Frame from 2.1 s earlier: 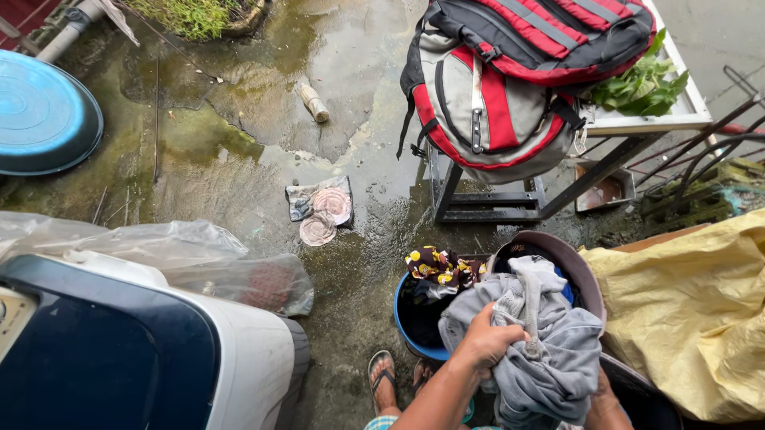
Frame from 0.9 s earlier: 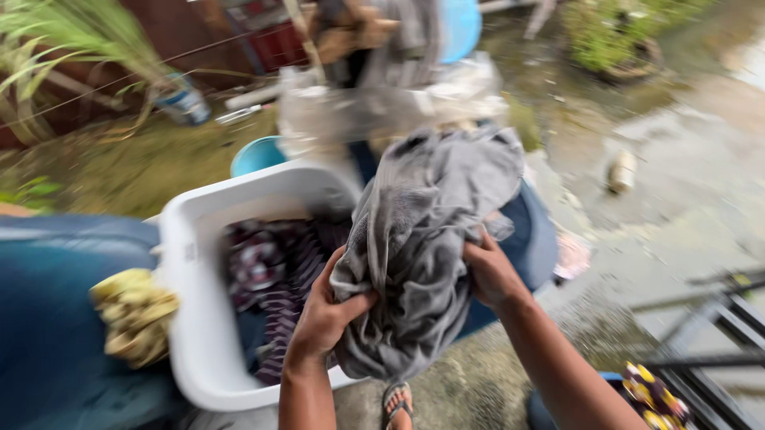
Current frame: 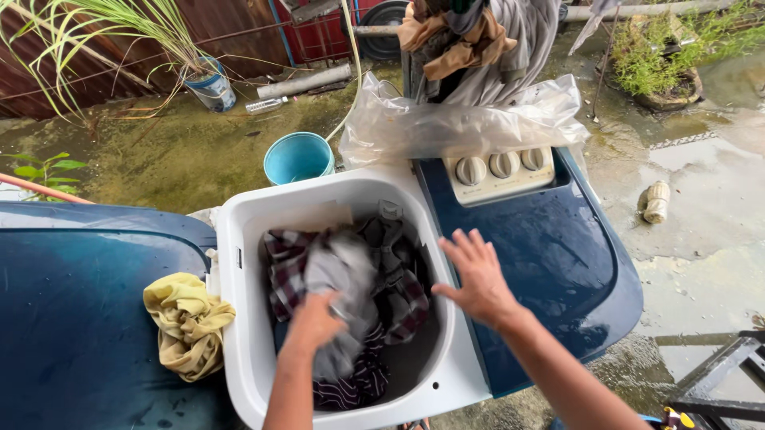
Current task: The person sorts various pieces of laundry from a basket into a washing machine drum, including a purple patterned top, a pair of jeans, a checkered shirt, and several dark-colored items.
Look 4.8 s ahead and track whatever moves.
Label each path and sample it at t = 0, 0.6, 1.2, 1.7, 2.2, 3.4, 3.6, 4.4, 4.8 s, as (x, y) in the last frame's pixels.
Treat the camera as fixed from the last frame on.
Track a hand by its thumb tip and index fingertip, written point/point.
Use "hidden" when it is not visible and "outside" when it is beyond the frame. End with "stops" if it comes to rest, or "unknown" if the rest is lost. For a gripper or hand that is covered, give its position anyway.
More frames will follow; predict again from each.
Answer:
gray garment: (341, 296) (377, 323) (349, 291) (345, 290) (335, 270) stops
maroon garment with yellow cartoon print: (678, 419) (678, 419) (678, 419) (678, 419) (678, 419) (678, 419) (678, 419) outside (676, 428)
left hand: (341, 323)/(338, 294) (359, 309)/(364, 294) (380, 271)/(361, 229) (373, 353)/(366, 325) (429, 278)/(425, 255) outside outside (589, 412)/(585, 405) (618, 417)/(596, 408)
right hand: (436, 289)/(441, 236) (430, 295)/(427, 262) (435, 278)/(433, 247) (438, 288)/(437, 257) (519, 308)/(523, 284) outside outside outside outside/(609, 427)

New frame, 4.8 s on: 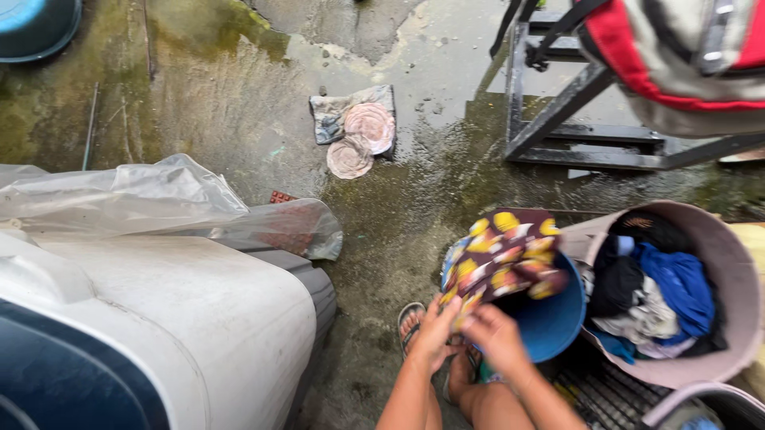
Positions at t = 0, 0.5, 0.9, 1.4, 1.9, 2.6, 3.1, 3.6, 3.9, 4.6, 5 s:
maroon garment with yellow cartoon print: (502, 260) (459, 358) (434, 383) outside outside outside stops
large black garment with white label: (498, 288) (498, 288) (498, 288) (498, 288) (498, 288) (498, 288) (498, 288) (498, 288) (498, 288) (517, 283) (501, 295)
tall blue bucket: (535, 305) (535, 305) (535, 305) (535, 305) (535, 305) (535, 305) (535, 305) (524, 297) (523, 299) (513, 285) (508, 295)
left hand: (456, 305)/(444, 298) (439, 429)/(451, 388) outside outside outside outside (458, 378)/(451, 355) (476, 270)/(465, 241) (477, 259)/(471, 236) (473, 259)/(475, 238) (468, 259)/(469, 238)
right hand: (467, 325)/(462, 314) (498, 411)/(515, 343) (470, 416)/(436, 401) outside outside outside/(440, 417) (531, 376)/(545, 358) (486, 324)/(512, 296) (471, 314)/(508, 284) (483, 310)/(500, 288) (510, 314)/(528, 300)

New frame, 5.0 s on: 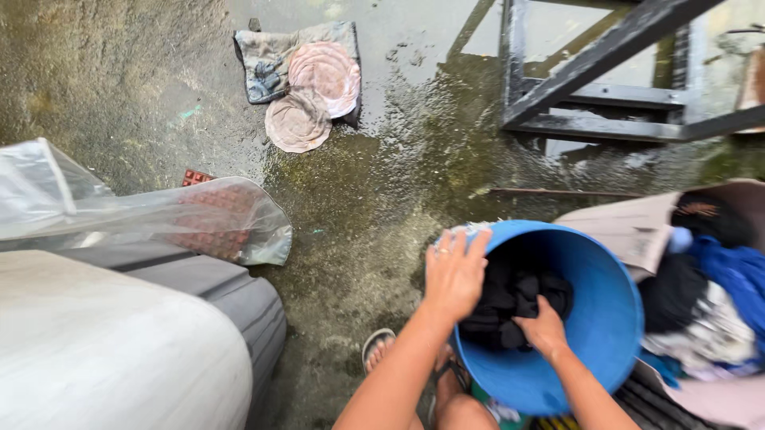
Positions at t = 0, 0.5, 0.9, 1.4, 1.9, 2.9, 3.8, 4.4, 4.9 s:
large black garment with white label: (512, 301) (658, 391) outside outside hidden hidden hidden hidden hidden
tall blue bucket: (544, 317) (604, 340) stops
left hand: (482, 262)/(483, 231) (590, 407)/(514, 328) outside/(581, 391) outside unknown
right hand: (516, 320)/(535, 299) outside/(693, 411) outside unknown

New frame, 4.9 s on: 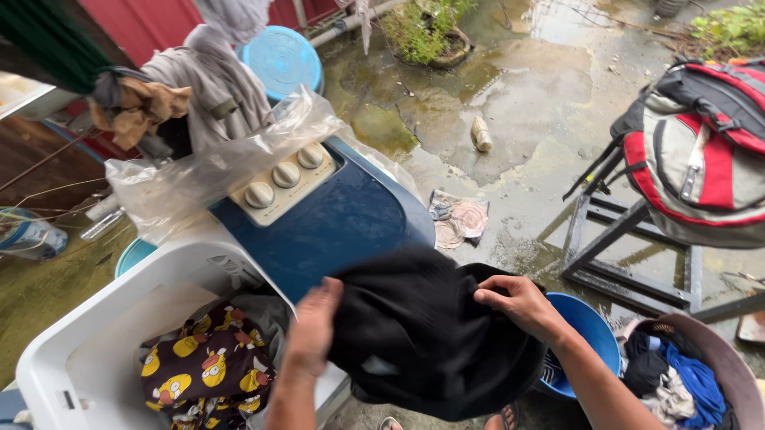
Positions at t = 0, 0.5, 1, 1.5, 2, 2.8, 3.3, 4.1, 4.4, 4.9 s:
large black garment with white label: (430, 334) (345, 328) (315, 333) (364, 291) (230, 338) (237, 354) (254, 350) (236, 355) stops
left hand: (332, 276)/(322, 284) (239, 297)/(278, 274) (228, 275)/(275, 254) (369, 396)/(271, 340) (149, 386)/(173, 350) (181, 393)/(143, 402) (286, 358)/(274, 347) (429, 286)/(437, 276) (506, 306)/(510, 301) (528, 322)/(528, 313)
right hand: (481, 295)/(481, 295) (410, 310)/(415, 282) (343, 357)/(330, 312) (395, 248)/(375, 251) (301, 304)/(286, 301) (274, 297)/(286, 293) (276, 311)/(273, 291) (501, 334)/(498, 331) (552, 365)/(551, 363) (558, 376)/(562, 373)

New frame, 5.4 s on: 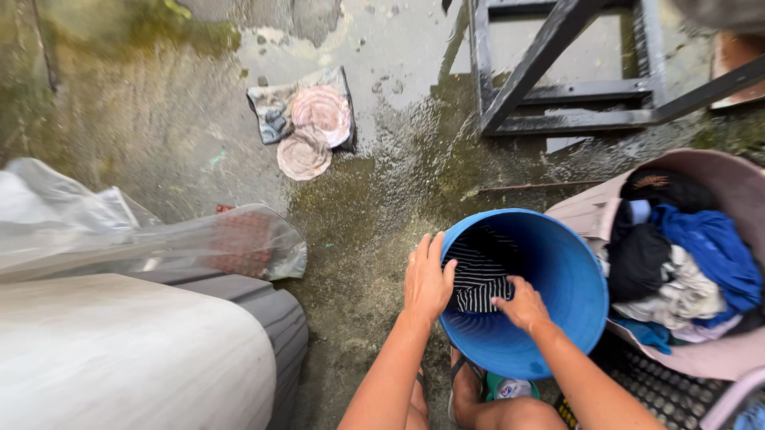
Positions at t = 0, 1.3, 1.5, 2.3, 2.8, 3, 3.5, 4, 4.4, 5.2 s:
black and white striped garment: (480, 277) (505, 280) (511, 286) (480, 347) hidden hidden hidden hidden hidden hidden
tall blue bucket: (521, 293) (487, 249) (492, 253) (518, 289) (518, 289) (518, 289) hidden hidden hidden hidden
left hand: (452, 261)/(440, 231) (450, 253)/(449, 228) (448, 254)/(447, 229) (429, 347)/(437, 314) unknown
right hand: (494, 299)/(512, 276) (470, 280)/(478, 265) (484, 289)/(500, 278) (574, 417)/(561, 350) unknown

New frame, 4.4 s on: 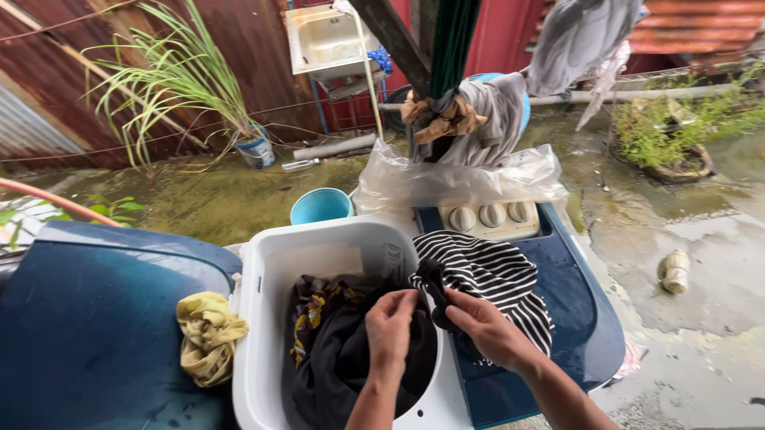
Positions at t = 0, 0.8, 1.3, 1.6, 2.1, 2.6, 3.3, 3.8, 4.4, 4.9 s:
black and white striped garment: (490, 287) (490, 287) (490, 287) (490, 287) (490, 287) (490, 287) (492, 278) (484, 280) (489, 294) (475, 302)
black sock: (433, 294) (379, 310) (389, 316) (385, 317) (363, 317) (326, 295) hidden hidden hidden hidden
black sock: (470, 321) (470, 321) (470, 321) (470, 321) (470, 321) (470, 321) (470, 321) (452, 308) (371, 304) hidden
left hand: (415, 291)/(416, 286) (365, 305)/(378, 320) (387, 321)/(381, 311) (366, 323)/(366, 317) (338, 315)/(356, 311) (314, 306)/(319, 293) (480, 318)/(450, 281) (422, 311)/(413, 290) (374, 308)/(366, 297) (451, 299)/(446, 278)
right hand: (448, 310)/(436, 292) (389, 304)/(394, 306) (397, 314)/(396, 310) (410, 318)/(412, 306) (386, 332)/(386, 322) (403, 315)/(408, 315) (485, 314)/(500, 297) (497, 299)/(504, 290) (497, 309)/(497, 294) (523, 310)/(527, 297)

